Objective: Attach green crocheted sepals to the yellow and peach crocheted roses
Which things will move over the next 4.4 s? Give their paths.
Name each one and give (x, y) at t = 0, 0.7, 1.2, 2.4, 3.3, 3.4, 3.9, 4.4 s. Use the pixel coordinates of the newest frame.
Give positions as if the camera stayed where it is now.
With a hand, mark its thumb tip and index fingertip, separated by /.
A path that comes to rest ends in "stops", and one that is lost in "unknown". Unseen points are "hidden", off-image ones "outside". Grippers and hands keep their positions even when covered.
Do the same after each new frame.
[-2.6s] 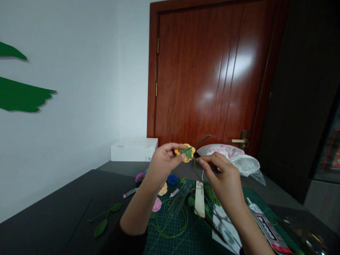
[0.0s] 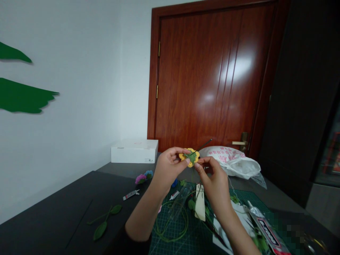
yellow crocheted rose with green sepal and wire stem: (191, 157) (188, 157) (176, 150) (179, 147) (194, 153) stops
metal needle with green yarn: hidden (219, 171) hidden (198, 166) (215, 185) (218, 188) (226, 186) (225, 179)
left hand: (192, 161)/(190, 153) (187, 161)/(190, 155) (177, 152)/(175, 147) (178, 150)/(174, 143) (194, 157)/(190, 150) (195, 157)/(190, 151) (193, 157)/(189, 151) (197, 160)/(194, 154)
right hand: (198, 163)/(199, 165) (221, 165)/(215, 171) (222, 157)/(214, 171) (191, 167)/(189, 169) (196, 167)/(195, 170) (195, 167)/(194, 169) (203, 163)/(203, 161) (201, 162)/(203, 164)

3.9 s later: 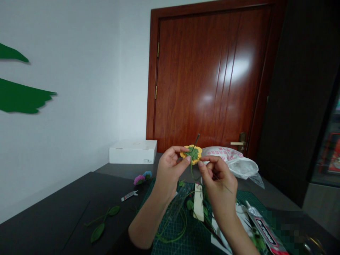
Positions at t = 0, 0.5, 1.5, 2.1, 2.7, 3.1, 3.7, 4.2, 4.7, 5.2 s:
yellow crocheted rose with green sepal and wire stem: (192, 154) (195, 153) (196, 158) (185, 150) (192, 153) (196, 157) (194, 155) (193, 156) (193, 159) (193, 162)
metal needle with green yarn: (224, 186) (223, 179) hidden (207, 164) hidden hidden (222, 176) (222, 175) (220, 177) (221, 181)
left hand: (191, 158)/(187, 152) (196, 160)/(192, 154) (195, 160)/(195, 154) (189, 161)/(185, 145) (187, 163)/(196, 150) (196, 165)/(199, 153) (198, 165)/(195, 159) (197, 165)/(193, 163) (191, 156)/(189, 158) (193, 157)/(189, 156)
right hand: (201, 163)/(201, 161) (200, 163)/(201, 164) (202, 158)/(202, 163) (204, 159)/(207, 163) (192, 166)/(196, 162) (198, 162)/(201, 165) (199, 162)/(201, 164) (197, 165)/(200, 168) (198, 169)/(200, 172) (195, 177)/(199, 178)

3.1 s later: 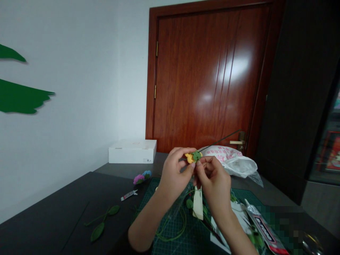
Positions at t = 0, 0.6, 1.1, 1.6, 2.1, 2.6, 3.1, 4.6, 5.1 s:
yellow crocheted rose with green sepal and wire stem: (194, 157) (192, 155) (192, 156) (191, 159) (191, 162) (193, 161) (189, 157) stops
metal needle with green yarn: hidden (220, 175) (220, 174) (218, 177) (219, 180) (221, 182) (215, 171) (196, 161) (196, 161)
left hand: (194, 164)/(197, 152) (196, 164)/(193, 158) (195, 164)/(191, 163) (189, 155)/(188, 157) (192, 156)/(188, 156) (191, 162)/(192, 164) (187, 160)/(187, 155) (184, 159)/(190, 157) (184, 159)/(190, 157)
right hand: (197, 162)/(200, 165) (197, 162)/(199, 164) (195, 164)/(198, 168) (196, 168)/(199, 171) (193, 176)/(197, 178) (195, 176)/(198, 177) (200, 168)/(202, 166) (205, 163)/(201, 164) (205, 163)/(201, 165)

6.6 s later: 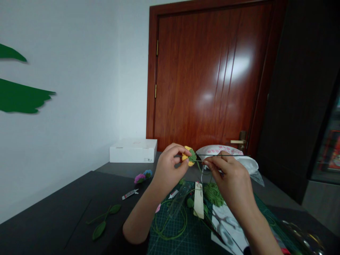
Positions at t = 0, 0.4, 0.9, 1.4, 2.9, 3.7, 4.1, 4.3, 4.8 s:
left hand: (187, 159)/(191, 157) (186, 159)/(191, 156) (187, 160)/(192, 157) (187, 159)/(188, 155) (191, 160)/(187, 155) (189, 159)/(186, 159) (190, 162)/(187, 162) (191, 162)/(188, 162) (192, 166)/(190, 155)
right hand: (206, 162)/(203, 163) (207, 162)/(204, 163) (204, 163)/(200, 165) (201, 161)/(195, 166) (203, 160)/(196, 165) (201, 161)/(197, 168) (201, 162)/(200, 171) (200, 163)/(199, 172) (200, 163)/(200, 166)

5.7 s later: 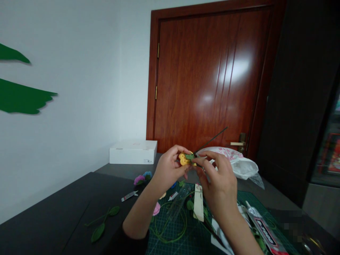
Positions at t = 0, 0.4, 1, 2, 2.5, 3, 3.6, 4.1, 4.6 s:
yellow crocheted rose with green sepal and wire stem: (188, 158) (186, 156) (170, 149) (193, 157) (190, 164) (181, 156) (183, 158) (186, 161) (185, 159)
metal needle with green yarn: (194, 172) (193, 175) (204, 173) hidden hidden (193, 165) (195, 163) (199, 165) (195, 165)
left hand: (193, 169)/(190, 156) (189, 163)/(185, 152) (177, 152)/(170, 146) (194, 167)/(192, 157) (197, 168)/(189, 160) (187, 159)/(181, 153) (188, 159)/(185, 154) (193, 165)/(191, 158) (188, 162)/(187, 154)
right hand: (197, 166)/(192, 160) (197, 169)/(199, 177) (219, 163)/(215, 182) (196, 161)/(199, 170) (198, 160)/(200, 173) (201, 168)/(197, 169) (204, 165)/(200, 164) (208, 165)/(201, 165) (202, 164)/(197, 166)

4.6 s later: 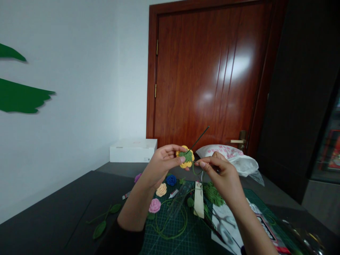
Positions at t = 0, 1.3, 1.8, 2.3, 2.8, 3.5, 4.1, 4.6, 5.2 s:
yellow crocheted rose with green sepal and wire stem: (185, 157) (190, 153) (190, 153) (191, 154) (190, 154) (191, 154) (191, 155) (190, 150) (188, 149)
left hand: (188, 159)/(187, 152) (194, 158)/(192, 152) (193, 158)/(191, 154) (195, 160)/(192, 154) (194, 162)/(190, 155) (192, 159)/(189, 157) (192, 157)/(188, 155) (190, 153)/(185, 151) (188, 152)/(183, 150)

